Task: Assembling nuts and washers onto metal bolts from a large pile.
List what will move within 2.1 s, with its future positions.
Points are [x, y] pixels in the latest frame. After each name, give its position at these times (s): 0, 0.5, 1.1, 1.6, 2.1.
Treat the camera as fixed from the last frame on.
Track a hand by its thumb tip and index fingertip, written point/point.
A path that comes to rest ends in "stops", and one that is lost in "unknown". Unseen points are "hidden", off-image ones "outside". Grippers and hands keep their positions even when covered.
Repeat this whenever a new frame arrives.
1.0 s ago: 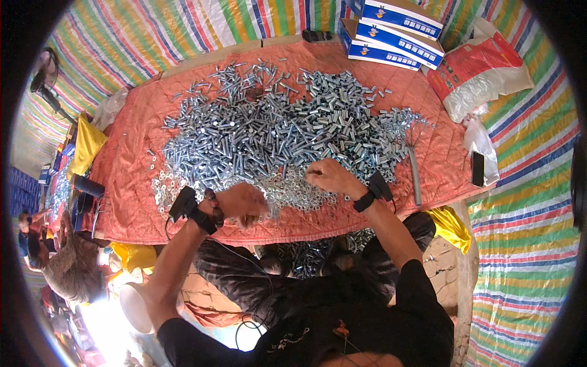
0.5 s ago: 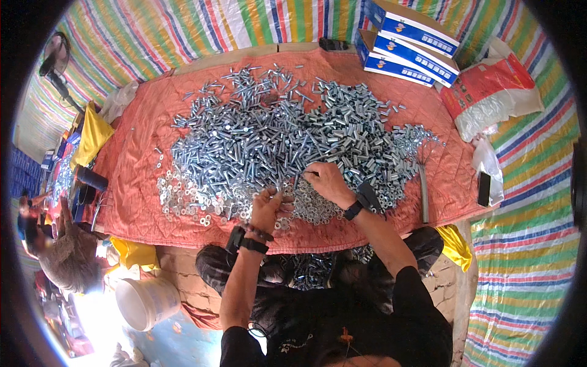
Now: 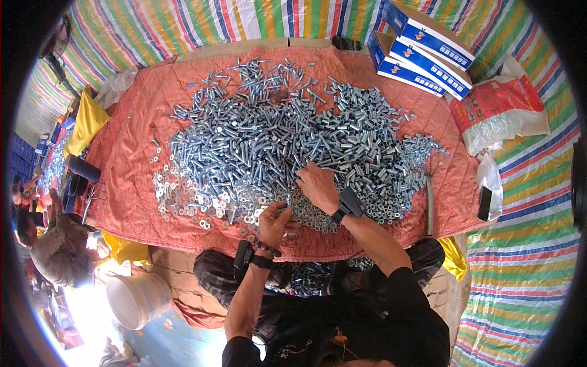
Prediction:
silver metal bolt: hidden [310, 199] [337, 205] [340, 203] [340, 212]
small metal washer: hidden hidden hidden [317, 198] [326, 213]
left hand: [289, 209]/[288, 205] [296, 212]/[295, 206] [293, 186]/[299, 181] [308, 207]/[316, 197] [317, 226]/[326, 213]
right hand: [300, 182]/[303, 176] [314, 197]/[309, 193] [335, 211]/[330, 201] [341, 208]/[338, 199] [335, 218]/[336, 207]

